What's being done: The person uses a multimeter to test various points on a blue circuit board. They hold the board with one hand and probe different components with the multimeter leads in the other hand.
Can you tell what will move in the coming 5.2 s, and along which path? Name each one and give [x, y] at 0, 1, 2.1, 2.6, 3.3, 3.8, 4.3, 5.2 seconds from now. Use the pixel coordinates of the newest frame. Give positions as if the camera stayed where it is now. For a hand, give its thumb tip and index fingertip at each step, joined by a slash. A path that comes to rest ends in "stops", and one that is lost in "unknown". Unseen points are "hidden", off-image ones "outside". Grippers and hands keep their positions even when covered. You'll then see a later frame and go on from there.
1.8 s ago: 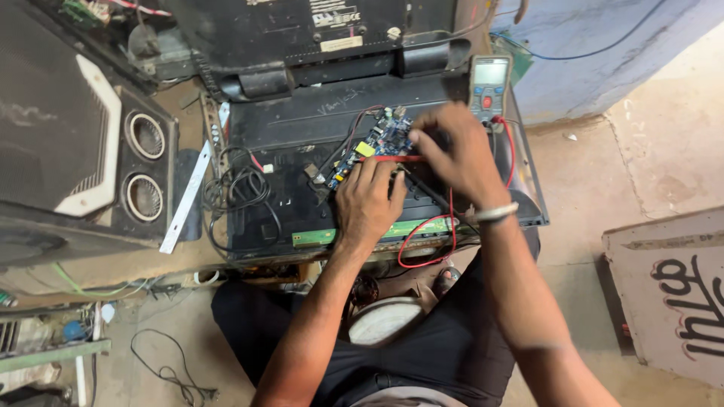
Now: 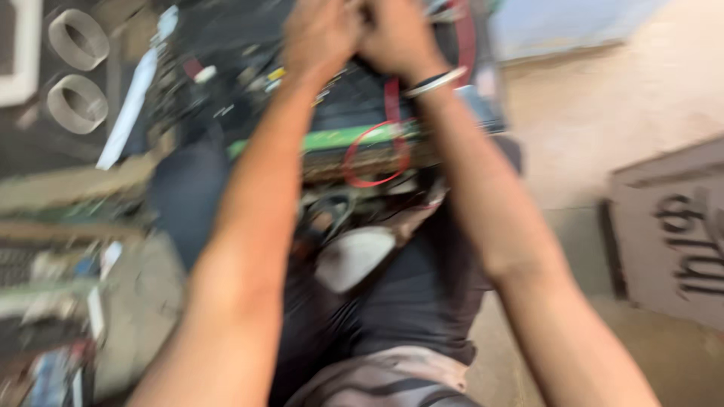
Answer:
left hand: [355, 10]/[351, 8] [344, 3]/outside [342, 23]/[333, 15] unknown

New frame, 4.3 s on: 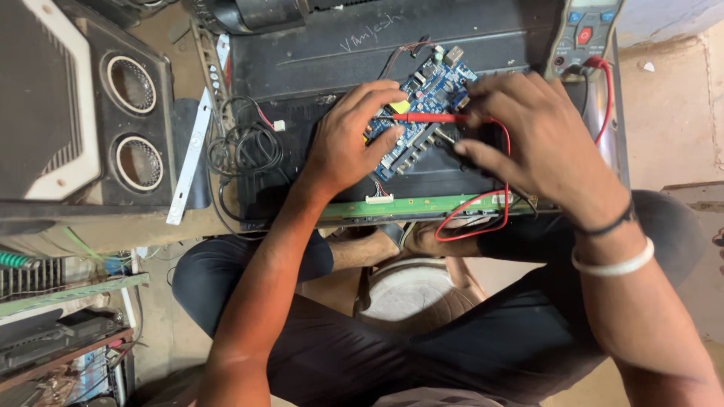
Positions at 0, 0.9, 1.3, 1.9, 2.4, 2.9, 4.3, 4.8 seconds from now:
red multimeter probe: [430, 118] [437, 122] [436, 127] [432, 171] [496, 132] [489, 114] stops
left hand: [399, 133]/[400, 96] [396, 123]/[387, 113] [396, 128]/[390, 116] stops
right hand: [464, 152]/[481, 126] [457, 158]/[466, 143] [463, 136]/[467, 118] [452, 204]/[438, 176] [526, 137]/[530, 134] [514, 121]/[520, 118] [506, 122]/[514, 116] [517, 122]/[513, 109]

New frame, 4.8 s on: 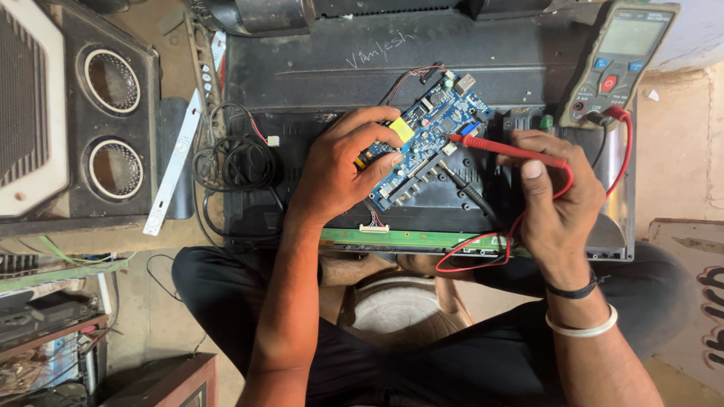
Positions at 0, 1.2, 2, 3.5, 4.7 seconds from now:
red multimeter probe: [503, 149] [479, 214] [477, 210] [480, 221] [531, 265]
left hand: [397, 159]/[394, 142] [394, 155]/[388, 141] [393, 153]/[387, 144] [385, 161]/[379, 149] [392, 161]/[390, 146]
right hand: [530, 163]/[526, 146] [491, 218]/[491, 205] [488, 218]/[493, 203] [498, 216]/[502, 210] [542, 260]/[540, 251]

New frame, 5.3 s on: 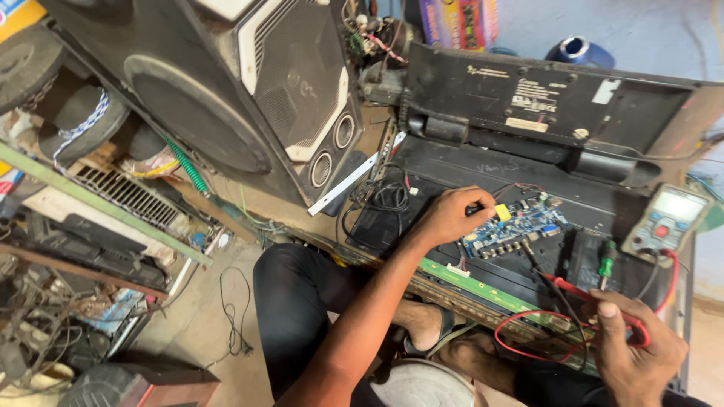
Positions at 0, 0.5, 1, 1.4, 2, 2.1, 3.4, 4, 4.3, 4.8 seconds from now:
red multimeter probe: [583, 295] [562, 296] [569, 306] [591, 324] [584, 335] [580, 322] [478, 223] [480, 232] [476, 233] [476, 215]
left hand: [491, 215]/[490, 208] [485, 215]/[485, 208] [487, 216]/[487, 209] [489, 216]/[488, 211] [498, 219]/[494, 210] [501, 221]/[495, 212] [502, 221]/[508, 217] [501, 229]/[502, 237] [501, 239]/[508, 243] [507, 236]/[502, 239]
right hand: [606, 298]/[600, 298] [561, 274]/[558, 272] [566, 280]/[561, 277] [605, 305]/[597, 302] [610, 347]/[610, 341] [599, 321]/[598, 320] [535, 281]/[540, 256] [544, 268]/[551, 240] [521, 254]/[523, 223] [515, 254]/[515, 239]

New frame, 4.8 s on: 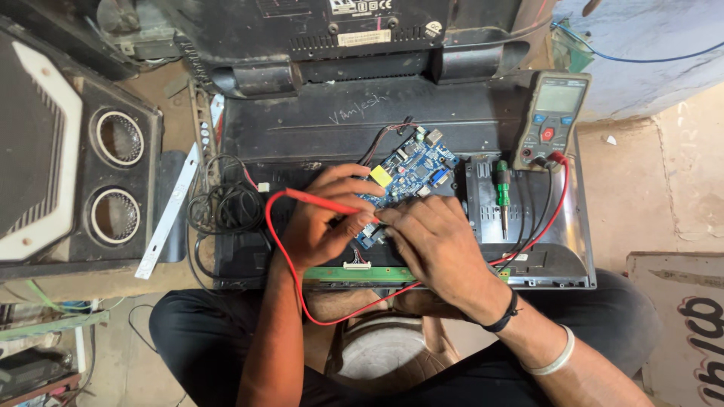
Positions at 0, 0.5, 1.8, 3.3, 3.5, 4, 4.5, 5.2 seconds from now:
red multimeter probe: [326, 203] [313, 185] [324, 182] [321, 186] [320, 186] [323, 185] [317, 186] [395, 87]
black multimeter probe: [433, 228] [434, 225] [599, 175] [454, 188] [447, 193] [448, 195] [439, 172] [444, 167]
left hand: [372, 219]/[371, 215] [343, 179]/[349, 168] [353, 182]/[355, 167] [351, 181]/[353, 170] [351, 181]/[355, 170] [352, 181]/[354, 170] [349, 176]/[352, 162] [413, 122]/[410, 135]
right hand: [391, 233]/[383, 216] [434, 245]/[447, 218] [597, 211]/[601, 159] [471, 179]/[478, 169] [470, 174]/[473, 170] [477, 180]/[475, 168] [440, 164]/[438, 168] [439, 166]/[431, 176]

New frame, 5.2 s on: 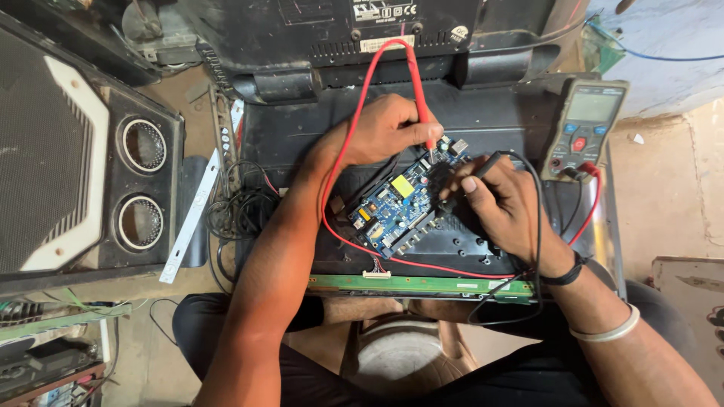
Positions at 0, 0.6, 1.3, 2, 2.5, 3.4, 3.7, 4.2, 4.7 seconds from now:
red multimeter probe: [420, 95] [421, 92] [425, 86] [435, 91] [437, 95] [432, 98] [433, 102] [434, 108] [429, 104]
left hand: [438, 132]/[434, 144] [435, 130]/[424, 133] [440, 120]/[431, 125] [447, 124]/[441, 121] [449, 127]/[439, 122] [444, 134]/[441, 131] stops

